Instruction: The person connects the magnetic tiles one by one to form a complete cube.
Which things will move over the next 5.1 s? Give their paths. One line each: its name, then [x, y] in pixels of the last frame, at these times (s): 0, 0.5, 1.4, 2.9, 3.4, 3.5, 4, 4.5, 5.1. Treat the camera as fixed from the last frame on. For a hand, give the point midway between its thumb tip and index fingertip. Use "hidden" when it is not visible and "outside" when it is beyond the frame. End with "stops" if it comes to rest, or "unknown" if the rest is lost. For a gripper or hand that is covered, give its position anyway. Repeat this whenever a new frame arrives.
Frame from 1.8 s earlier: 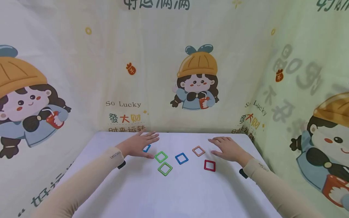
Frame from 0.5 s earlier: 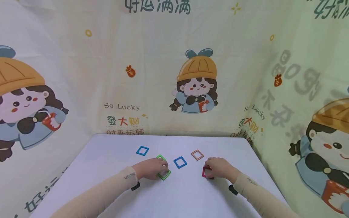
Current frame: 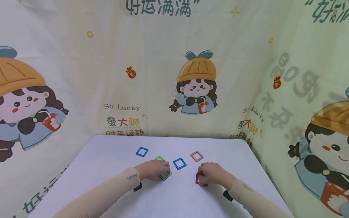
red square magnetic tile: [201, 179] [197, 181] [188, 186] [187, 186] [187, 185] [188, 185] [187, 185] stops
green square magnetic tile: [164, 174] [165, 174] [166, 174] [163, 171] [164, 170] [165, 171] [168, 174] [171, 177] [176, 178]
left hand: [164, 180] [165, 180] [166, 179] [164, 173] [166, 174] [167, 174] [170, 178] [173, 179] [179, 182]
right hand: [201, 182] [195, 185] [185, 189] [184, 189] stops

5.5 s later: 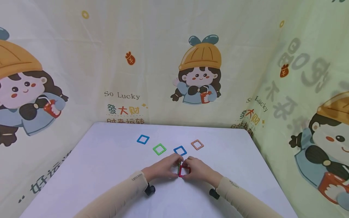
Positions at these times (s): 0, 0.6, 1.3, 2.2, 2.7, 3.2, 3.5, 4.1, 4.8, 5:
dark blue square magnetic tile: [180, 151] [180, 151] [180, 151] [184, 154] [189, 154] [189, 153] [189, 156] [189, 159] [189, 162] [189, 163]
right hand: [182, 175] [182, 174] [183, 157] [187, 159] [189, 157] [188, 155] [187, 157] [188, 160] [187, 163] [188, 163]

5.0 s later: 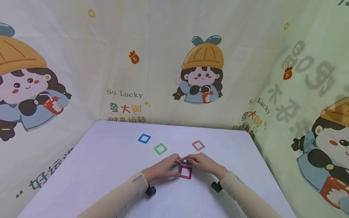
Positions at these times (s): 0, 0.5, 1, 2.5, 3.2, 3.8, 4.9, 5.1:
green square magnetic tile: [180, 168] [180, 168] [180, 168] [179, 168] [179, 170] [182, 171] [186, 172] [187, 172]
orange square magnetic tile: [198, 145] [198, 145] [198, 145] [198, 145] [197, 147] [196, 147] [191, 159] [189, 161]
right hand: [186, 162] [186, 163] [186, 163] [196, 150] [199, 151] [199, 148] [194, 158] [192, 160]

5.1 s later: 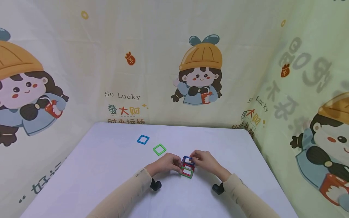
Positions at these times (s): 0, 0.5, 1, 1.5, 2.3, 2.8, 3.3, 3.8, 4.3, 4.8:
green square magnetic tile: [187, 173] [187, 172] [186, 172] [185, 173] [190, 169] [193, 163] [193, 163] [194, 162] [190, 162] [188, 162]
dark blue square magnetic tile: [183, 164] [182, 164] [181, 165] [180, 165] [183, 169] [187, 171] [188, 171] [190, 170] stops
orange square magnetic tile: [189, 161] [188, 161] [186, 161] [185, 161] [184, 159] [182, 164] [182, 166] [183, 165] [182, 172] [184, 173]
left hand: [182, 172] [181, 172] [180, 162] [181, 162] [180, 165] [182, 173] [180, 163] [164, 152] [162, 155] [161, 157]
right hand: [192, 160] [191, 161] [189, 160] [189, 158] [189, 174] [192, 173] [193, 174] [195, 173] [194, 169] [194, 166]

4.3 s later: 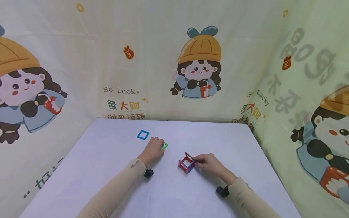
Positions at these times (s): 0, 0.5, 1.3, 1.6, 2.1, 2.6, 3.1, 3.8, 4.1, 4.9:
green square magnetic tile: [164, 145] [164, 145] [158, 137] [155, 137] [157, 138] [163, 142] [171, 147] [179, 158] stops
left hand: [163, 151] [161, 153] [158, 140] [153, 141] [155, 142] [162, 145] [169, 151] [178, 158] stops

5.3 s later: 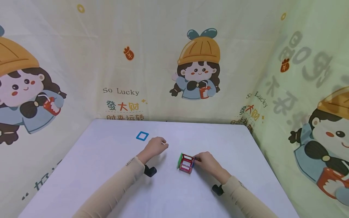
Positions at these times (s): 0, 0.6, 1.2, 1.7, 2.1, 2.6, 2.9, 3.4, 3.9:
light blue square magnetic tile: [142, 136] [143, 136] [143, 135] [147, 135] [159, 137] [177, 141] [185, 150] [187, 158] [188, 159]
left hand: [166, 146] [141, 135] [140, 136] [144, 136] [158, 138] [175, 144] [183, 152] [183, 160] [184, 161]

